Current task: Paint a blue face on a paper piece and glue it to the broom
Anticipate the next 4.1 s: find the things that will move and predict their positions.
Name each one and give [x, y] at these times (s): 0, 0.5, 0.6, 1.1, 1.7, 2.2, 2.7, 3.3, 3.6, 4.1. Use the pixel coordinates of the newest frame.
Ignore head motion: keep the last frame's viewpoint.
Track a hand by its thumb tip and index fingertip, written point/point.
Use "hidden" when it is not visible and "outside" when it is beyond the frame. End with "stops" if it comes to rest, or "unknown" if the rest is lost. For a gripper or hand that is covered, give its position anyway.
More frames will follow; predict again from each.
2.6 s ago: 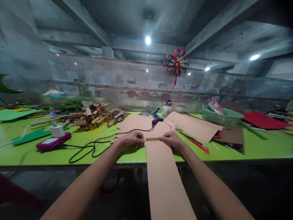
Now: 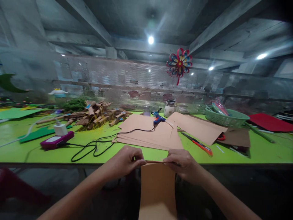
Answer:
long tan paper strip: [158, 191] [158, 191] [158, 190] [156, 180] [155, 160] [156, 157] [158, 160] [184, 192] [201, 205] [164, 175]
left hand: [145, 161]/[140, 165] [141, 164]/[136, 166] [140, 164]/[136, 166] [153, 158]/[149, 165] [151, 151]/[147, 155] [149, 151]/[146, 156] [151, 142]/[145, 150] [167, 139]/[167, 144] [174, 133]/[173, 141] [159, 132]/[159, 131]
right hand: [167, 162]/[164, 166] [164, 162]/[164, 166] [164, 161]/[164, 166] [162, 158]/[161, 161] [162, 150]/[162, 153] [163, 153]/[164, 156] [166, 138]/[168, 148] [168, 144]/[174, 154] [163, 146]/[161, 150] [168, 128]/[167, 127]

